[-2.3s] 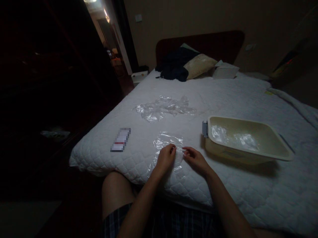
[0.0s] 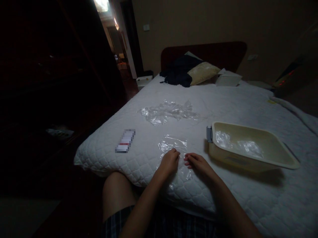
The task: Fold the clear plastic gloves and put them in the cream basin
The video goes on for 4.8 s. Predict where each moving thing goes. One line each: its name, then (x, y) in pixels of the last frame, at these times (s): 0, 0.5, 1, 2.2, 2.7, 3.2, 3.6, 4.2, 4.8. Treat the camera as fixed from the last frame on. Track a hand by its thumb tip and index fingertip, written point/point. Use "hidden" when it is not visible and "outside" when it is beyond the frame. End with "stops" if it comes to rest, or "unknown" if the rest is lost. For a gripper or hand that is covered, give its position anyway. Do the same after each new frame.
clear plastic glove: (177, 161) (172, 160) (170, 157) (172, 162) (172, 163) (173, 164) (173, 164) (175, 163) (174, 166)
left hand: (178, 157)/(181, 158) (160, 140)/(160, 142) (160, 138)/(160, 140) (161, 146)/(162, 141) (160, 145)/(161, 144) (158, 147)/(162, 147) (159, 148)/(163, 149) (161, 148)/(160, 144) (168, 151)/(169, 153)
right hand: (188, 155)/(186, 156) (189, 145)/(190, 149) (182, 140)/(183, 143) (185, 146)/(186, 146) (184, 147)/(184, 146) (186, 149)/(184, 149) (184, 149)/(182, 152) (187, 149)/(185, 145) (177, 146)/(178, 148)

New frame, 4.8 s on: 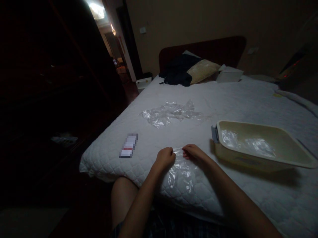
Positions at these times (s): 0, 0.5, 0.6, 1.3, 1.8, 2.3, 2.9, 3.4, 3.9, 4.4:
left hand: (173, 153)/(174, 156) (165, 153)/(162, 154) (165, 154)/(162, 156) (170, 158)/(169, 151) (168, 158)/(172, 157) (169, 165)/(175, 162) (169, 168)/(177, 163) (168, 168)/(177, 163) (167, 166)/(175, 161) (167, 166)/(174, 161)
right hand: (182, 148)/(183, 150) (195, 151)/(197, 153) (195, 153)/(198, 154) (196, 156)/(198, 156) (200, 157)/(199, 158) (198, 158)/(192, 154) (187, 175)/(180, 160) (202, 177)/(195, 159) (201, 175)/(195, 159) (202, 161)/(198, 161)

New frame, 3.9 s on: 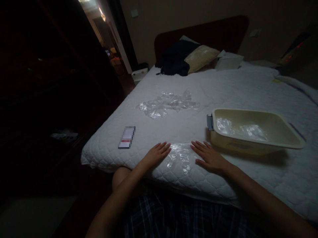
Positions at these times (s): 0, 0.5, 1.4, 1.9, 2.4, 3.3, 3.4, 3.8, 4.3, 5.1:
left hand: (164, 155)/(171, 150) (164, 155)/(171, 150) (170, 153)/(169, 146) (169, 152)/(170, 145) (168, 154)/(169, 143) (169, 151)/(170, 145) (170, 151)/(171, 146) (170, 149)/(170, 147) (169, 148)/(168, 147) (165, 151)/(169, 149)
right hand: (196, 161)/(190, 147) (197, 148)/(193, 149) (195, 151)/(197, 147) (193, 148)/(192, 141) (192, 150)/(194, 149) (193, 150)/(193, 149) (194, 150)/(193, 148) (193, 147)/(194, 148) (194, 149)/(194, 147) (199, 151)/(195, 149)

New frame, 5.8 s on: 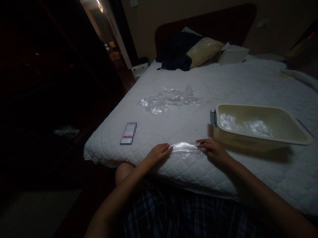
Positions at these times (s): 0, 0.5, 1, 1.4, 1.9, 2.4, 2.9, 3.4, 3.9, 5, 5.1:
clear plastic glove: (185, 149) (181, 150) (184, 148) (183, 147) (182, 148) (180, 149) (180, 149) (179, 148) (180, 148) (178, 137) (177, 137)
left hand: (167, 154)/(172, 149) (169, 155)/(174, 152) (167, 155)/(173, 149) (165, 145)/(167, 141) (173, 152)/(171, 152) (171, 156)/(175, 153) (175, 152)/(177, 150) (175, 151)/(177, 149) (176, 150)/(177, 148) (176, 143)/(175, 147) (176, 143)/(175, 144)
right hand: (206, 149)/(197, 147) (181, 143)/(179, 141) (202, 140)/(199, 141) (201, 141)/(200, 139) (192, 143)/(192, 140) (188, 139)/(184, 136) (189, 152)/(183, 148) (186, 150)/(181, 147) (187, 149)/(182, 147) (182, 138)/(185, 140) (181, 139)/(184, 140)

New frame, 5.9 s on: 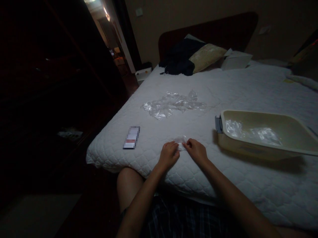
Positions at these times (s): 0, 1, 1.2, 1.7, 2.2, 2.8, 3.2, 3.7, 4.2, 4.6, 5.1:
clear plastic glove: (181, 143) (180, 147) (183, 147) (182, 145) (183, 147) (226, 131) (270, 126) (261, 134) (258, 134) (254, 134) (253, 135)
left hand: (178, 152)/(180, 145) (178, 149)/(176, 142) (180, 147)/(179, 143) (180, 145)/(179, 147) (181, 146)/(182, 150) (170, 143)/(173, 143) (172, 143)/(174, 144) stops
right hand: (185, 143)/(188, 146) (185, 148)/(183, 146) (186, 146)/(185, 144) (189, 143)/(187, 138) (186, 145)/(185, 144) (235, 131)/(232, 131) (277, 124)/(274, 124) (269, 132)/(269, 124) (261, 132)/(262, 130) (257, 135)/(259, 133) (252, 132)/(254, 131)

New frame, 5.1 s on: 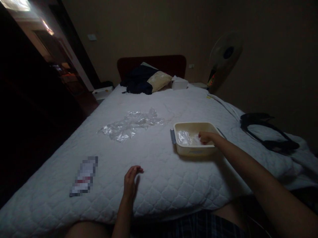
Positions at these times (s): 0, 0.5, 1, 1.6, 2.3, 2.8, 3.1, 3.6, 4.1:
clear plastic glove: (197, 139) (199, 137) (205, 137) stops
clear plastic glove: hidden hidden hidden (123, 133) (126, 132) (130, 140) (138, 159) (136, 167) (139, 164)
left hand: (136, 168)/(139, 168) (136, 168)/(140, 168) (141, 167)/(143, 170) (122, 158)/(121, 152) (122, 158)/(121, 153) (122, 158)/(121, 153) (123, 158)/(122, 154) (140, 161)/(142, 163) (135, 162)/(136, 161)
right hand: (196, 137)/(197, 136) (202, 136)/(200, 134) (164, 131)/(160, 128) (144, 155)/(142, 152) (134, 143)/(131, 141) (136, 149)/(135, 149) (149, 154)/(148, 154) (146, 161)/(147, 160) (150, 156)/(152, 157)

